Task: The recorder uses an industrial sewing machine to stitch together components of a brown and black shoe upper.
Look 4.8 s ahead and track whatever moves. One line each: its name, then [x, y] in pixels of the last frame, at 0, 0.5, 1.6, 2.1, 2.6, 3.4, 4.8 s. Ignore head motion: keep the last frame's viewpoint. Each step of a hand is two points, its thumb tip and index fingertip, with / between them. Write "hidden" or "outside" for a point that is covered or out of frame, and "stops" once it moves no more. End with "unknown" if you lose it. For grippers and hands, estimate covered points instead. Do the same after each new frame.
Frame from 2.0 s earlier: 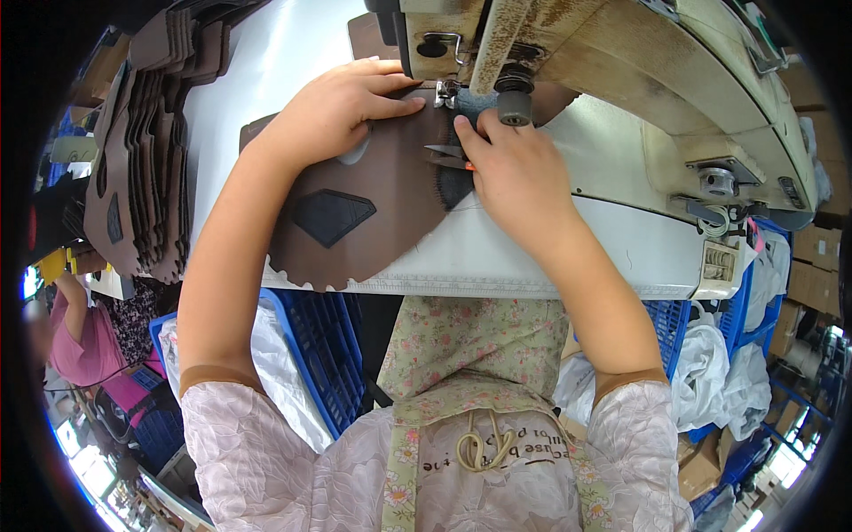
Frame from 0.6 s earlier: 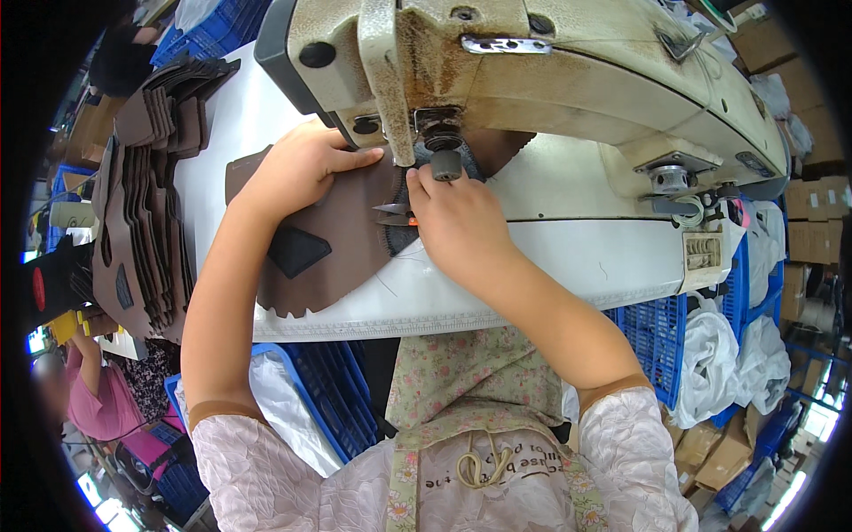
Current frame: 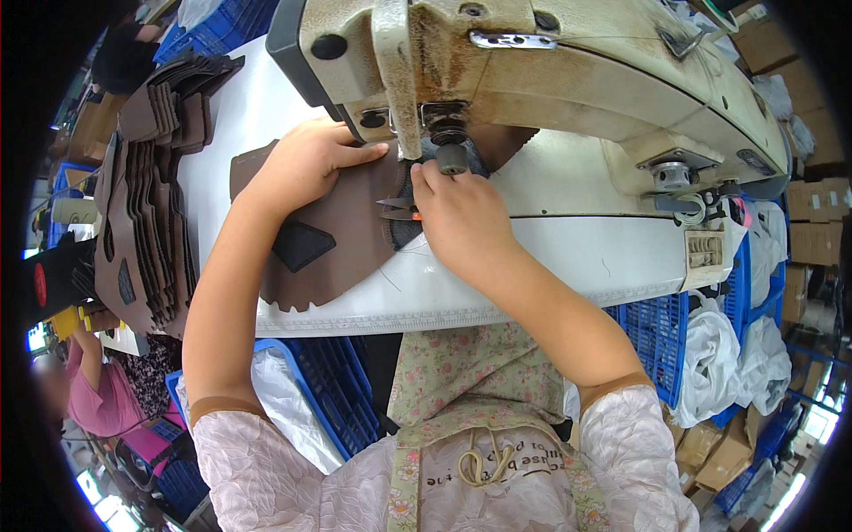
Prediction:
brown and black shoe upper: [362, 197] [364, 192] [363, 190] [366, 190] [365, 190] [362, 191] [359, 229]
orange-handled thread snips: [407, 211] [404, 211] [404, 207] [522, 244] [733, 214] hidden [367, 208]
gray sewing machine handwheel: hidden [775, 180] [775, 180] [775, 180] [761, 163] [765, 164] [776, 185]
left hand: [335, 161]/[382, 148] [337, 159]/[382, 145] [334, 156]/[382, 144] [339, 154]/[384, 144] [336, 154]/[381, 144] [332, 157]/[379, 145] [367, 173]/[390, 149]
right hand: [425, 209]/[430, 197] [418, 211]/[427, 199] [417, 209]/[426, 197] [526, 247]/[500, 210] [763, 193]/[745, 183] [788, 154]/[775, 164] [362, 198]/[358, 161]

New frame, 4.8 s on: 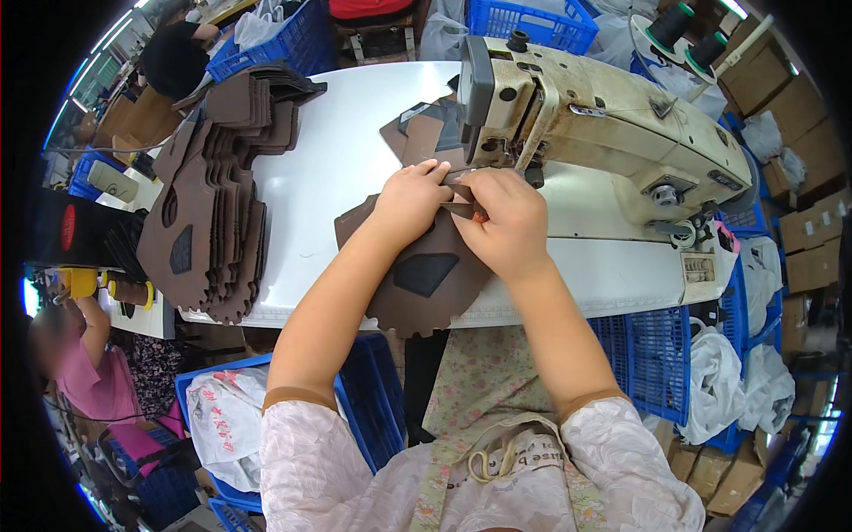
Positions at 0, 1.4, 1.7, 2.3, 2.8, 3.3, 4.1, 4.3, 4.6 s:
brown and black shoe upper: [437, 237] [394, 209] [395, 212] [402, 223] [407, 223] [405, 221] stops
orange-handled thread snips: [469, 207] [446, 251] [453, 248] [455, 214] [440, 195] [436, 190] [426, 187] [425, 185] [417, 184]
left hand: [435, 199]/[455, 183] [353, 209]/[382, 190] [354, 209]/[385, 188] [364, 210]/[389, 186] stops
right hand: [463, 202]/[471, 172] [446, 252]/[436, 229] [450, 247]/[440, 224] [435, 214]/[449, 197] [436, 201]/[448, 194] [429, 195]/[445, 188] [425, 192]/[437, 185] [426, 194]/[438, 185] [418, 193]/[433, 183]

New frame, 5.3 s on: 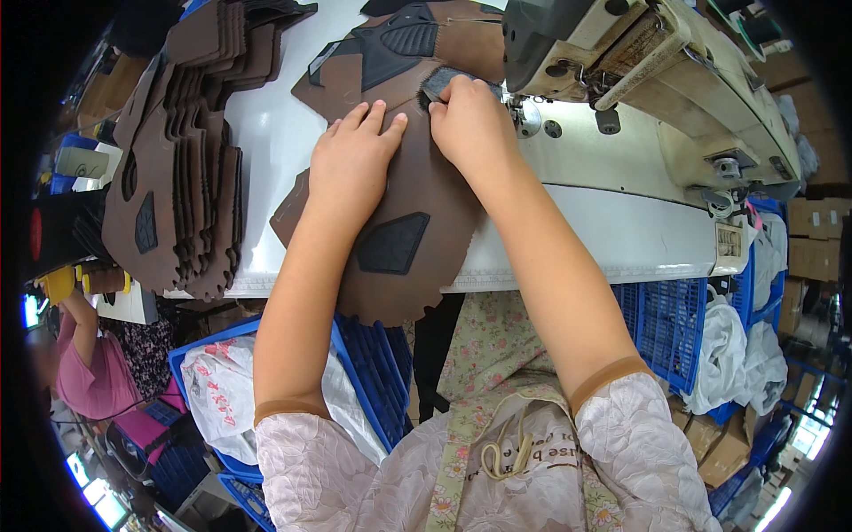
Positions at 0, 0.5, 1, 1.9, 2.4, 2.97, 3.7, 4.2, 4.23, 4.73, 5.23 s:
brown and black shoe upper: [415, 153] [406, 149] [399, 146] [324, 103] [349, 134] [359, 131] [385, 141] [369, 130] [363, 126] [209, 70] [109, 236]
orange-handled thread snips: [431, 98] [532, 164] [558, 179] hidden hidden [522, 127] [548, 165] [625, 190] [612, 190] [414, 181] [478, 131]
left hand: [367, 145]/[399, 113] [353, 142]/[389, 107] [336, 147]/[381, 93] [357, 106]/[344, 85] [362, 117]/[360, 103] [353, 128]/[362, 101] [350, 133]/[374, 104] [320, 139]/[353, 104] [317, 138]/[348, 102] [180, 147]/[161, 132] [190, 362]/[154, 345]
right hand: [434, 106]/[451, 99] [500, 173]/[517, 140] [513, 185]/[530, 160] [443, 130]/[437, 122] [463, 144]/[462, 131] [494, 153]/[493, 138] [507, 171]/[505, 152] [562, 193]/[565, 160] [551, 193]/[554, 163] [424, 192]/[419, 183] [479, 146]/[472, 132]

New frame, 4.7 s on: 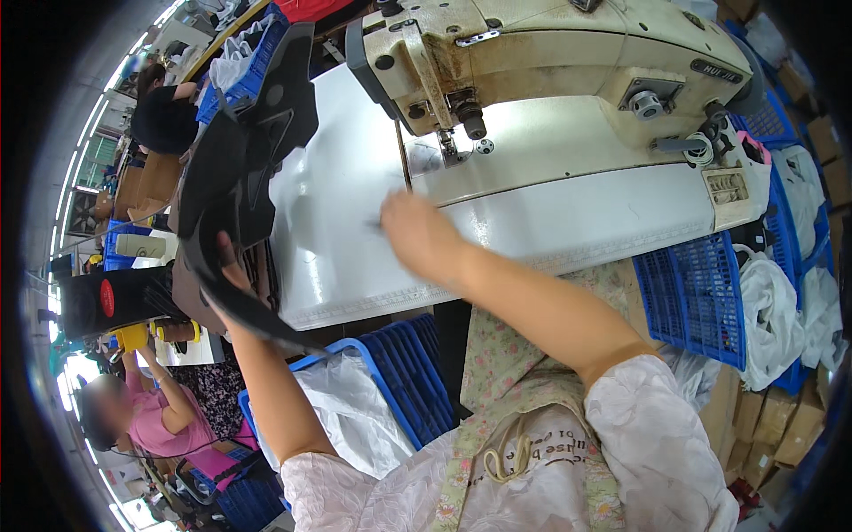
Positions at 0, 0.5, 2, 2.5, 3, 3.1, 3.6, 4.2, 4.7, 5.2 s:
brown and black shoe upper: [226, 180] [180, 291] [202, 241] [216, 238] [206, 262] [206, 263] [176, 341] [424, 302] [470, 271] [524, 294]
orange-handled thread snips: [378, 225] [410, 174] [717, 187] [725, 197] stops
black fabric patch: hidden hidden hidden hidden hidden hidden [767, 114] [551, 225] [593, 182] [660, 225]
left hand: [220, 232]/[206, 223] [242, 372]/[217, 363] [200, 329]/[182, 327] [206, 308]/[188, 308] [206, 316]/[188, 317] [209, 316]/[189, 318] [218, 416]/[189, 430] [402, 326]/[355, 284] [461, 287]/[420, 250] [385, 272]/[349, 248]
right hand: [400, 230]/[397, 224] [434, 182]/[428, 172] [703, 187]/[698, 167] [717, 112]/[720, 105] [682, 90]/[691, 80] [686, 86]/[696, 86] [769, 120]/[766, 122] [562, 295]/[549, 249] [594, 238]/[587, 211] [663, 272]/[655, 247]

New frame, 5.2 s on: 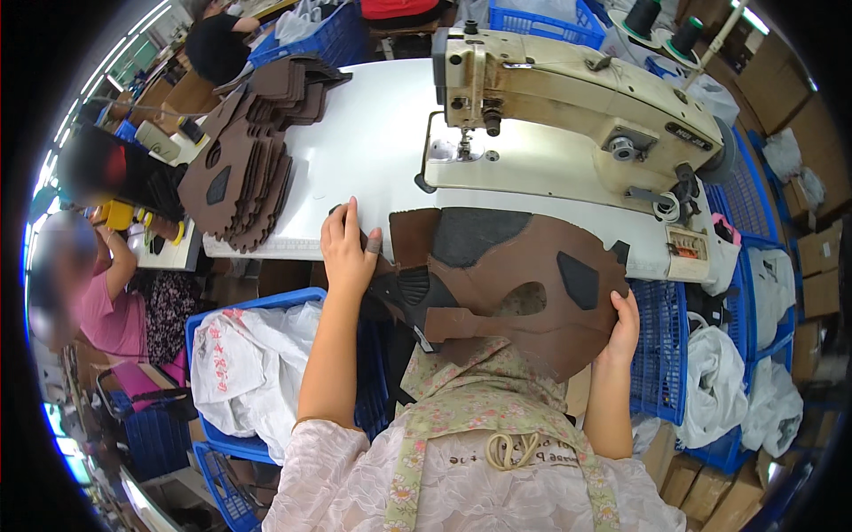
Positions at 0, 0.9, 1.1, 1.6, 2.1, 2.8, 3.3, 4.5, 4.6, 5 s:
brown and black shoe upper: [490, 279] [541, 276] [544, 282] [488, 283] [484, 273] [484, 271] [477, 268] [472, 256] stops
black fabric patch: [619, 255] [660, 289] [696, 312] [482, 192] [483, 187] [482, 185] [482, 182] [478, 175] stops
left hand: [377, 232]/[356, 199] [454, 185]/[441, 168] [463, 196]/[453, 176] [455, 202]/[455, 175] [459, 202]/[468, 175] [461, 202]/[469, 175] [455, 199]/[466, 172] [451, 189]/[463, 163] stops
right hand: [614, 294]/[611, 275] [651, 320]/[650, 301] [678, 325]/[686, 313] [481, 214]/[484, 198] [492, 213]/[485, 191] [485, 216]/[480, 193] [484, 212]/[474, 192] unknown

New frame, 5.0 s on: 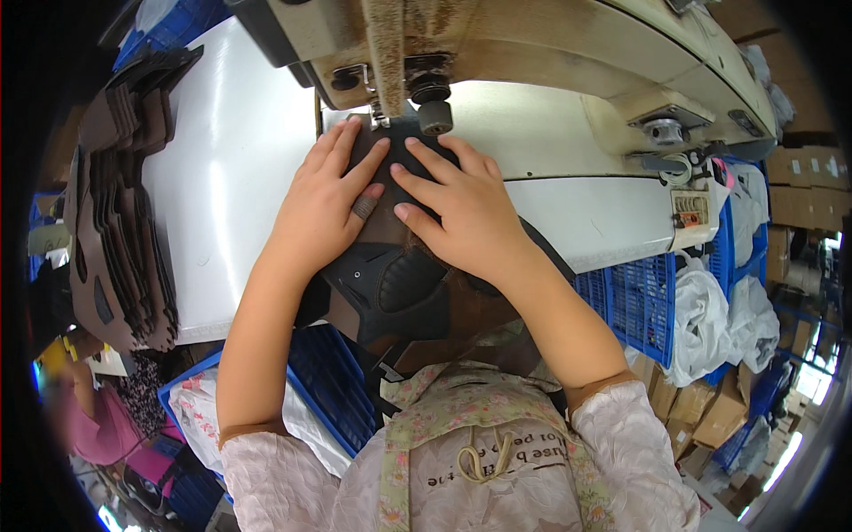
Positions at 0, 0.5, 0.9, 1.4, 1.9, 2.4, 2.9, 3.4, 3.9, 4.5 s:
brown and black shoe upper: [423, 286] [424, 288] [422, 290] [420, 286] [422, 283] [419, 284] [420, 275] [417, 266] [412, 252] [413, 246]
black fabric patch: [407, 157] [412, 156] [412, 158] [411, 157] [413, 153] [412, 155] [412, 155] [420, 148] [418, 140] [419, 132]
right hand: [409, 208]/[402, 172] [406, 204]/[399, 170] [404, 205]/[399, 171] [406, 202]/[399, 171] [402, 217]/[405, 197] [403, 234]/[411, 193] [408, 224]/[412, 186] [415, 226]/[409, 192] [413, 210]/[410, 184] [417, 201]/[407, 172]

